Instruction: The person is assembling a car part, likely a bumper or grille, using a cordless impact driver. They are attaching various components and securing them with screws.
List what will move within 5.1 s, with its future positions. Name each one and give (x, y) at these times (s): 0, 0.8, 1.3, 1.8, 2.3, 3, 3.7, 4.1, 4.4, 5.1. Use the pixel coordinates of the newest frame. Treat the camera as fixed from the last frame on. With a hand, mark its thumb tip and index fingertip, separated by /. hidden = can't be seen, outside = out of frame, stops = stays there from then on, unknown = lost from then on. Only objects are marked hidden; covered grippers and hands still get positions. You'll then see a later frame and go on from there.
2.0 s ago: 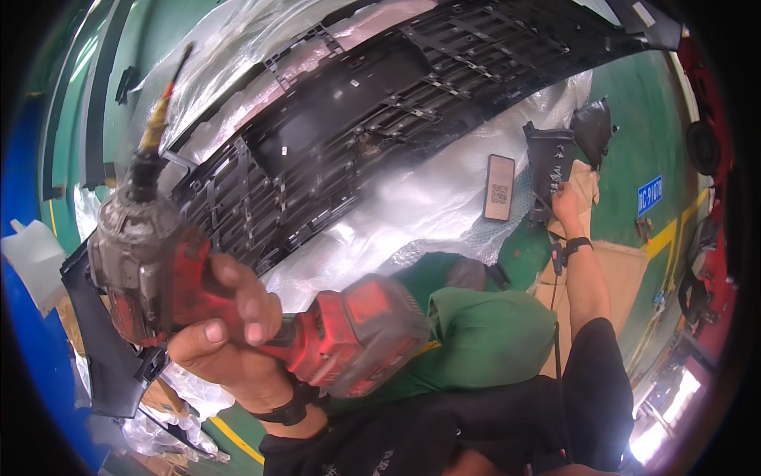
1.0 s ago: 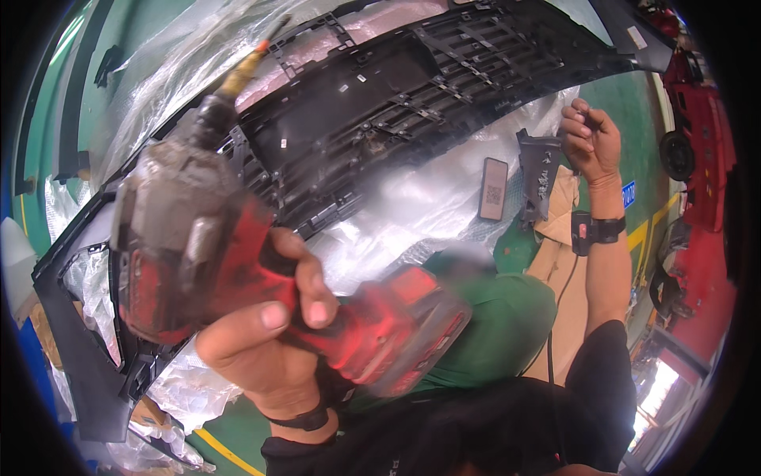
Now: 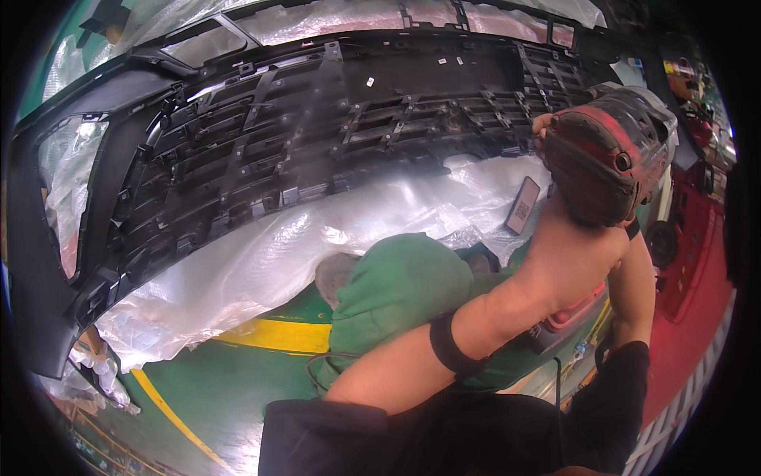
red cordless impact driver: (601, 178) (623, 192) (623, 180) (636, 191) (597, 131) outside (172, 444) (151, 418) stops
left hand: (616, 238)/(625, 216) (616, 245)/(623, 220) (614, 238)/(626, 219) (626, 248)/(636, 228) (619, 205)/(624, 169) outside/(160, 440) (181, 459)/(154, 416) (158, 434)/(140, 391) stops
right hand: (559, 132)/(549, 126) (475, 182)/(475, 179) (478, 237)/(478, 238) (457, 257)/(462, 257) (437, 217)/(436, 208) (285, 174)/(273, 166) (279, 194)/(281, 188) (294, 197)/(288, 190) stops

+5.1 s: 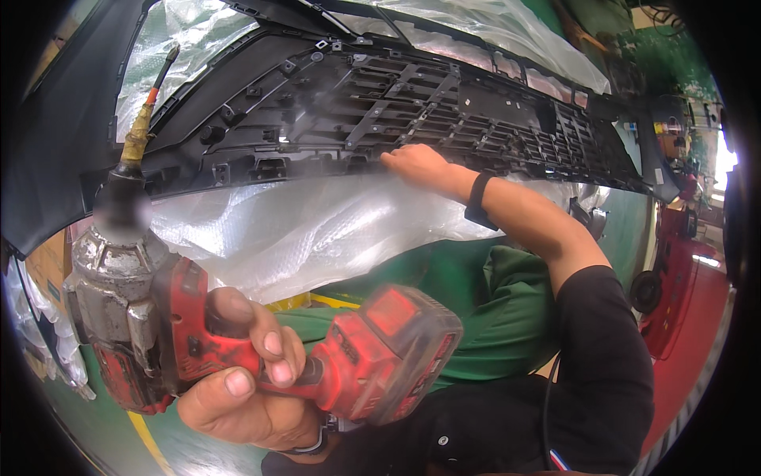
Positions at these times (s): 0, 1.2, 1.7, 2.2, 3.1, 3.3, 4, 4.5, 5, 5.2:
red cordless impact driver: (226, 345) (230, 339) (237, 347) (229, 378) (224, 373) (223, 373) (224, 377) (223, 374) (225, 373) (227, 369)
left hand: (232, 383)/(227, 285) (233, 370)/(214, 266) (239, 382)/(234, 281) (238, 411)/(231, 312) (234, 404)/(228, 308) (234, 407)/(228, 312) (237, 410)/(229, 314) (239, 400)/(224, 304) (234, 405)/(231, 309) (234, 408)/(231, 312)
right hand: (395, 167)/(394, 163) (398, 171)/(395, 164) (379, 158)/(379, 153) (322, 157)/(316, 157) (327, 166)/(317, 165) stops

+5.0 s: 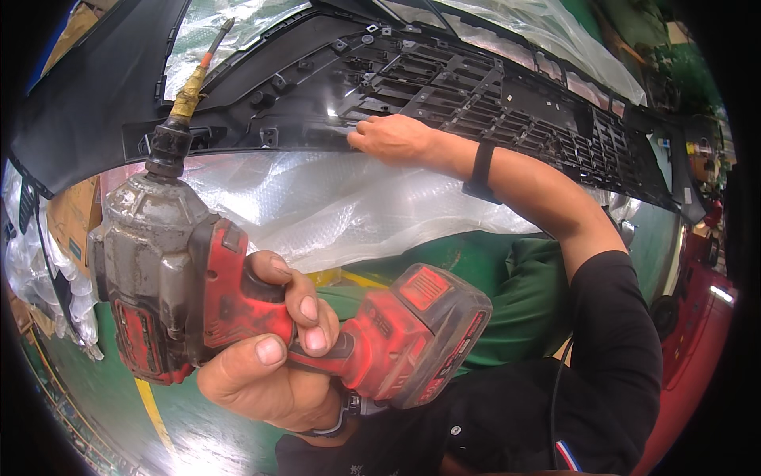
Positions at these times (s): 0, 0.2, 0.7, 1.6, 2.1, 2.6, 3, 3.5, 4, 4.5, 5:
red cordless impact driver: (256, 318) (259, 314) (258, 323) (255, 325) (254, 322) (368, 187) (468, 129) (565, 162) (526, 215) (496, 232) (456, 251)
left hand: (259, 354)/(272, 253) (259, 357)/(272, 256) (259, 358)/(270, 255) (256, 355)/(256, 257) (258, 357)/(262, 259) (414, 253)/(375, 131) (518, 225)/(509, 121) (548, 224)/(552, 132) (485, 160)/(468, 175) (449, 180)/(457, 188) (405, 201)/(406, 210)
right hand: (365, 147)/(364, 142) (364, 147)/(362, 142) (363, 146)/(364, 141) (365, 149)/(362, 143) (362, 141)/(365, 133) (464, 206)/(442, 105) (498, 203)/(506, 83) (529, 195)/(526, 136) (515, 243)/(507, 203) (492, 248)/(487, 219) (441, 256)/(437, 236)

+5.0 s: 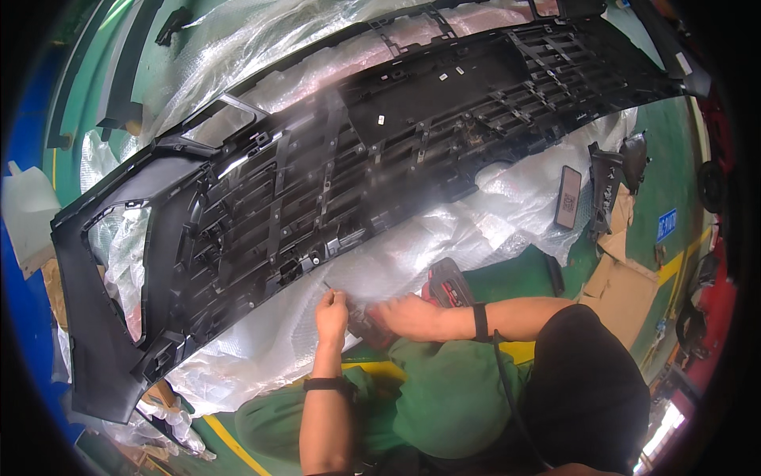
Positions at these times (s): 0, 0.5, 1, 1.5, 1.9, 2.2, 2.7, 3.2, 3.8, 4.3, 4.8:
black car bumper with grille: (386, 157) (386, 157) (378, 164) (388, 164) (393, 172) (392, 172) (386, 176) (391, 175) (397, 173) (399, 171) (408, 158)
left hand: (340, 290)/(347, 294) (325, 277)/(325, 284) (315, 278)/(302, 283) (327, 292)/(315, 294) (329, 295)/(318, 297) (327, 299)/(313, 300) (340, 283)/(322, 285) (342, 279)/(324, 280) (344, 282)/(328, 281) (343, 279)/(327, 276) (340, 268)/(323, 267)
right hand: (397, 323)/(385, 307) (370, 116)/(378, 120) (338, 115)/(353, 112) (354, 119)/(357, 119) (358, 121)/(357, 124) (357, 122)/(357, 124) (365, 120)/(366, 122) (365, 115)/(368, 119) (368, 113)/(371, 117) (370, 113)/(372, 116) (377, 108)/(379, 109)

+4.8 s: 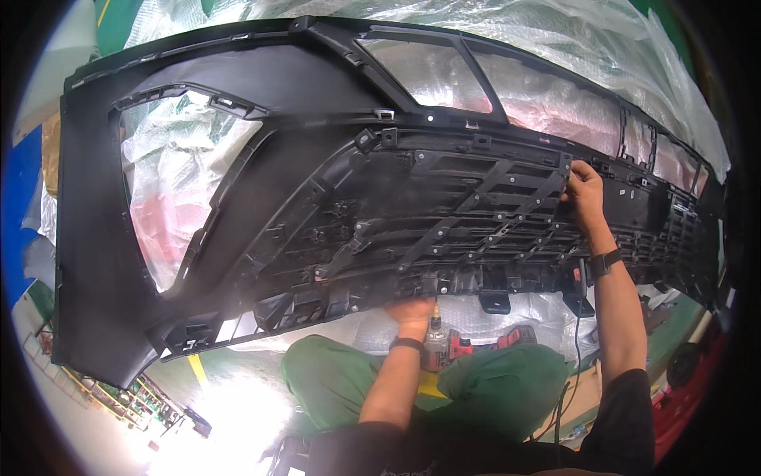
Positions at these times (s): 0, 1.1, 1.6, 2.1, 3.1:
black car bumper with grille: (541, 214) (551, 201) (530, 190) (536, 188) (536, 188)
left hand: (431, 276)/(412, 264) (433, 268)/(412, 257) (412, 261)/(400, 250) (385, 253)/(374, 255) (372, 246)/(357, 244)
right hand: (564, 168)/(562, 168) (568, 158)/(565, 157) (579, 178)/(572, 168) (608, 350)/(607, 345) (617, 333)/(624, 333)

